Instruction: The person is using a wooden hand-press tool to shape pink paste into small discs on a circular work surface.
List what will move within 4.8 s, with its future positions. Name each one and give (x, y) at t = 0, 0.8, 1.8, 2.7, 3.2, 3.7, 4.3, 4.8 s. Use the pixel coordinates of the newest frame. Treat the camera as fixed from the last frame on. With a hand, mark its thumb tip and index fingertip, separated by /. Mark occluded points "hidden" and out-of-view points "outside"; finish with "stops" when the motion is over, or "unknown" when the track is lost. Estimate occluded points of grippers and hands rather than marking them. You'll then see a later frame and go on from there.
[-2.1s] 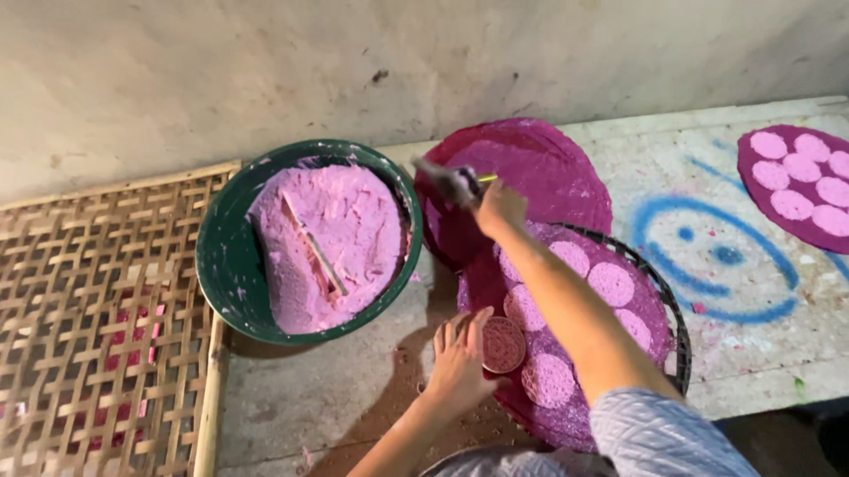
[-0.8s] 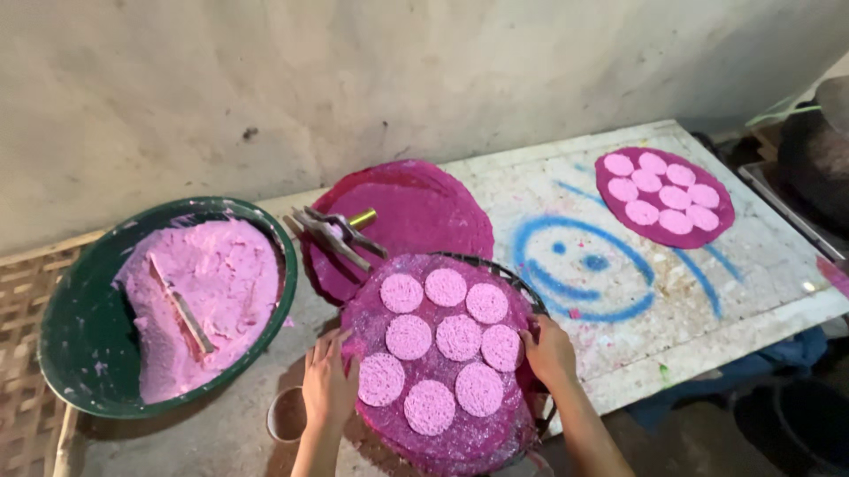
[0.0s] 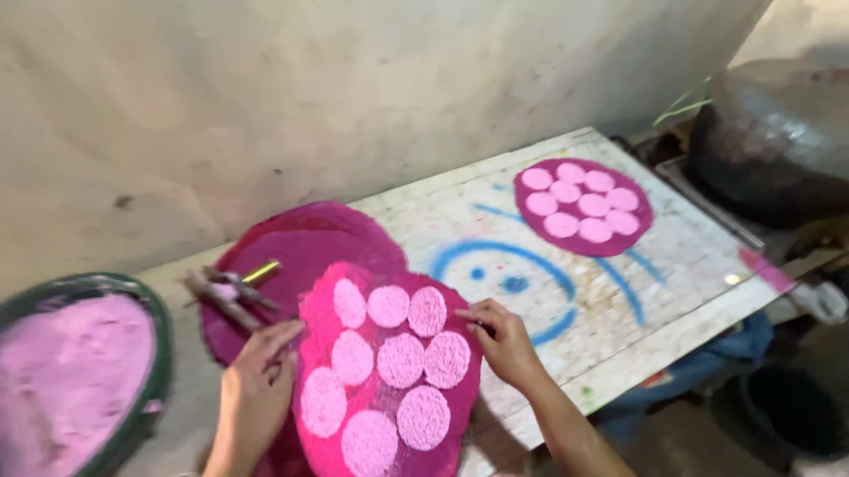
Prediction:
press base with brass nozzle: (231, 299) (231, 299) (253, 292) (333, 374) (291, 441) (285, 450) (290, 456) outside
wooden press plunger: (216, 297) (216, 297) (229, 304) (337, 354) (285, 418) (279, 430) (285, 438) outside
small white ring mold: outside outside outside (284, 457) stops
round magenta mat with nine pink discs: (387, 371) (679, 252) hidden hidden (553, 307) stops
left hand: (293, 354)/(300, 326) (584, 243)/(578, 228) outside (259, 430)/(241, 419) (123, 441)/(160, 444) (152, 451)/(179, 458) (145, 455)/(174, 463) outside
right hand: (474, 328)/(458, 313) (742, 242)/(757, 224) (261, 321)/(271, 268) (386, 366)/(384, 402) (328, 402)/(385, 423) (306, 424)/(362, 427) (315, 430)/(351, 437) outside/(352, 458)

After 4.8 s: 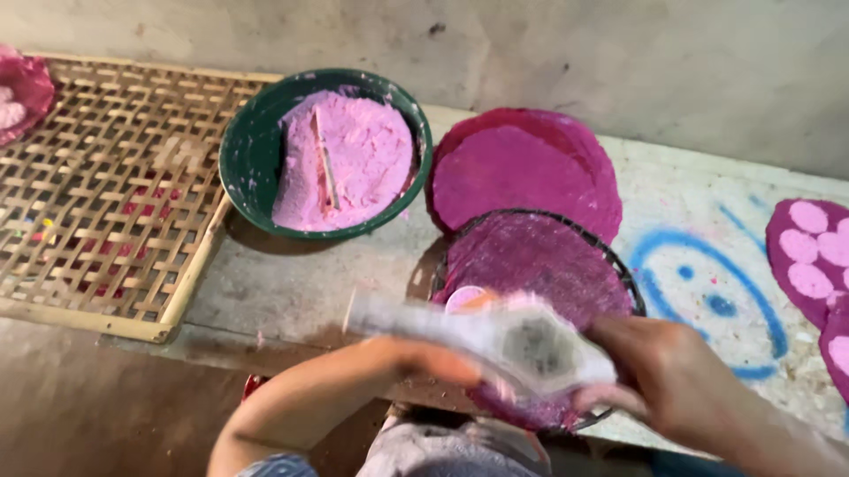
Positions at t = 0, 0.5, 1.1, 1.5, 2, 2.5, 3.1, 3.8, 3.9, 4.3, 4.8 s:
press base with brass nozzle: (511, 358) (379, 282) (269, 220) (238, 169) (244, 183) (211, 147) (255, 183) (239, 181) (225, 172) (257, 189) (233, 161)
wooden press plunger: (533, 347) (424, 407) (277, 126) (235, 106) (233, 119) (201, 85) (297, 142) (263, 130) (249, 115) (291, 138) (248, 93)
paste-covered knife: (325, 162) (325, 162) (325, 162) (356, 148) (319, 166) (325, 209) (281, 165) (267, 169) (261, 136) (252, 158) (249, 186)
left hand: (505, 381)/(536, 352) (409, 401)/(433, 378) (292, 242)/(304, 249) (272, 175)/(269, 165) (275, 186)/(273, 176) (241, 141)/(234, 132) (297, 184)/(300, 167) (269, 187)/(276, 187) (253, 178)/(253, 145) (285, 186)/(286, 161) (248, 159)/(233, 121)
right hand: (582, 391)/(592, 350) (608, 386)/(597, 359) (358, 125)/(354, 87) (366, 154)/(374, 153) (335, 176)/(335, 172) (337, 218)/(329, 213) (305, 181)/(310, 171) (328, 185)/(308, 172) (335, 155)/(317, 138) (275, 183)/(283, 177) (274, 211)/(268, 190)

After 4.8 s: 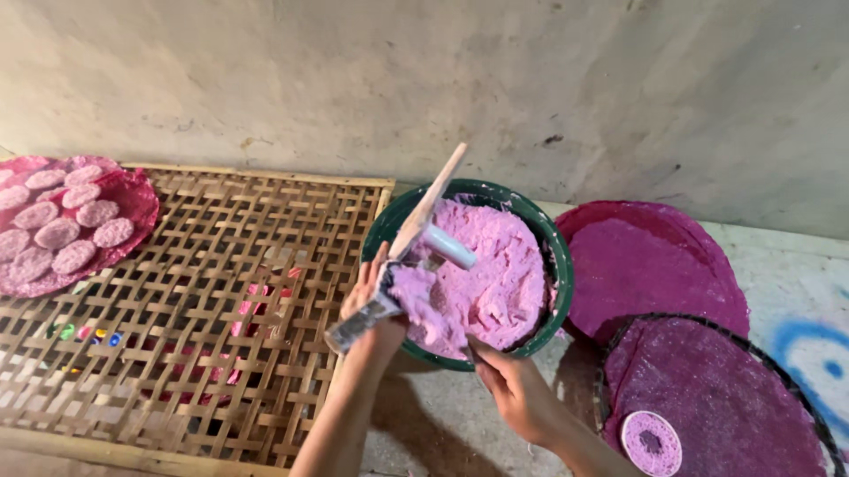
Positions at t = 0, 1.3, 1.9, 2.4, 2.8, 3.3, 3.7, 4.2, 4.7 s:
press base with brass nozzle: (402, 291) (585, 410) (712, 425) (696, 428) (682, 430) (729, 418) (841, 429) (740, 414) (686, 374)
wooden press plunger: (418, 225) (824, 444) (797, 434) (749, 423) (717, 423) (822, 440) outside (824, 441) (716, 360)
small white ring mold: (650, 443) (650, 443) (650, 443) (650, 443) (650, 443) (650, 443) (651, 436) (664, 378) (654, 383)
paste-covered knife: (454, 334) (506, 327) stops
left hand: (407, 285)/(392, 247) (593, 406)/(605, 408) (736, 473)/(752, 430) (631, 323)/(649, 326) (605, 318)/(618, 328) (656, 365)/(691, 343) (645, 471)/(655, 381) (703, 393)/(683, 322) (609, 279)/(630, 286)
right hand: (476, 356)/(465, 333) (827, 456)/outside outside/(758, 442) (802, 467)/outside (763, 462)/outside outside outside outside/(789, 475) (762, 387)/(750, 441)

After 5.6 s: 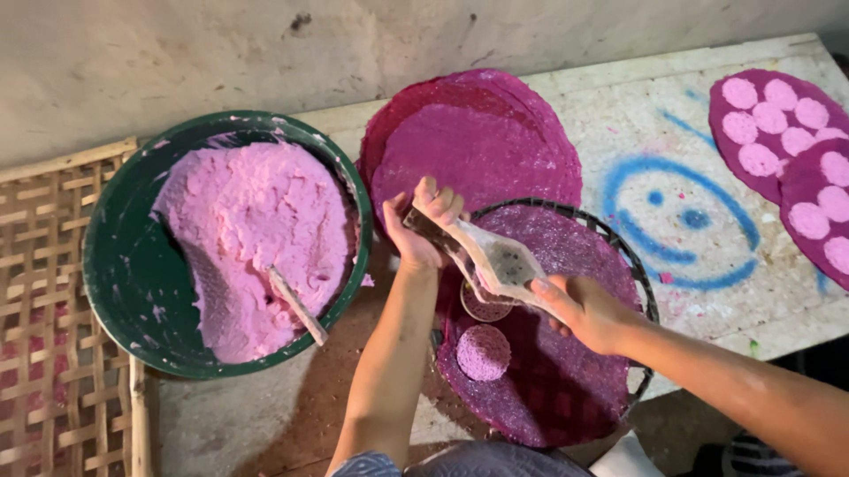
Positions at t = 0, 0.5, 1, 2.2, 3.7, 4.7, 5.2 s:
press base with brass nozzle: (488, 276) (496, 271) (512, 271) (541, 272) (556, 208) (327, 310) (175, 378)
wooden press plunger: (509, 262) (523, 257) (552, 269) (572, 264) (575, 197) outside (210, 310)
left hand: (396, 195)/(422, 200) (414, 197)/(439, 200) (429, 196)/(475, 198) (455, 166)/(518, 173) (460, 148)/(490, 150) (308, 468)/(322, 439) (177, 423)/(223, 378)
right hand: (538, 282)/(539, 309) (556, 274)/(558, 307) (581, 302)/(563, 316) (604, 282)/(585, 320) (613, 210)/(614, 228) outside (281, 256)/(243, 243)

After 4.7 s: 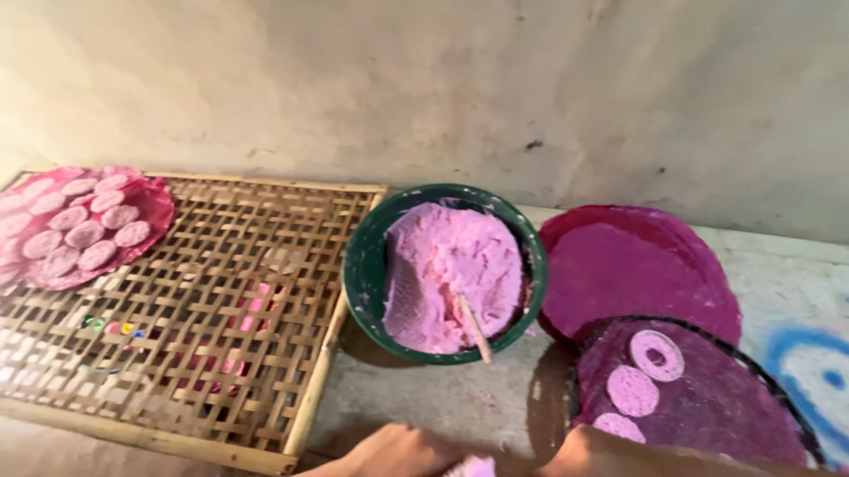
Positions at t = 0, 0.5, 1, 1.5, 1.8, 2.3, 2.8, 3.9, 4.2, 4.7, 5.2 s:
press base with brass nozzle: (496, 337) (381, 344) (367, 334) (376, 333) (373, 333) (377, 315) (389, 314) (385, 315) (379, 310) (398, 324) (358, 284)
wooden press plunger: (471, 468) (441, 298) (410, 277) (410, 277) (412, 277) (385, 249) (393, 245) (395, 247) (395, 247) (440, 278) (367, 224)
paste-covered knife: (472, 326) (472, 326) (501, 289) (490, 325) (486, 310) (488, 307) (438, 309) (469, 291) (476, 307) (411, 314) (391, 319)
left hand: (447, 462)/(460, 445) (377, 376)/(408, 359) (387, 359)/(391, 336) (392, 365)/(400, 338) (391, 363)/(397, 342) (398, 323)/(377, 276) (404, 326)/(365, 263) (405, 325)/(367, 265) (392, 314)/(377, 278) (418, 331)/(409, 287) (365, 284)/(345, 249)
right hand: outside/(523, 461) (494, 279)/(477, 261) (506, 299)/(514, 304) (527, 353)/(507, 323) (516, 347)/(511, 319) (525, 333)/(509, 320) (471, 342)/(455, 307) (501, 317)/(500, 297) (503, 327)/(490, 313) (438, 336)/(431, 321) (422, 350)/(409, 324)

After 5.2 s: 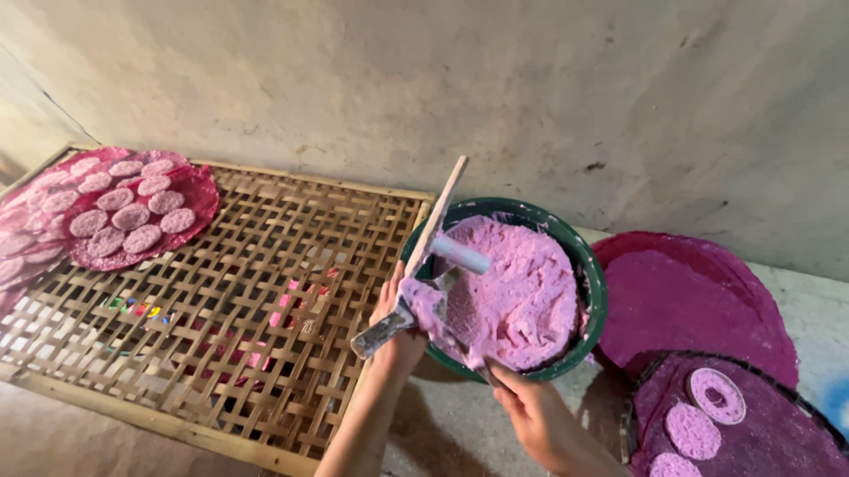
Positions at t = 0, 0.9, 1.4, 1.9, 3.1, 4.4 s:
press base with brass nozzle: (417, 303) (442, 305) (439, 319) (434, 330) (396, 289) outside
wooden press plunger: (430, 241) (461, 242) (475, 266) (468, 287) (409, 228) outside
paste-covered knife: (468, 351) (479, 342) (524, 335) (493, 336) (469, 341) (502, 325)
left hand: (423, 303)/(406, 266) (444, 307)/(436, 273) (450, 320)/(443, 278) (426, 309)/(433, 313) (418, 284)/(413, 275) outside
right hand: (495, 386)/(483, 357) (510, 382)/(503, 372) (548, 338)/(535, 334) (543, 347)/(526, 331) (503, 374)/(490, 346) outside

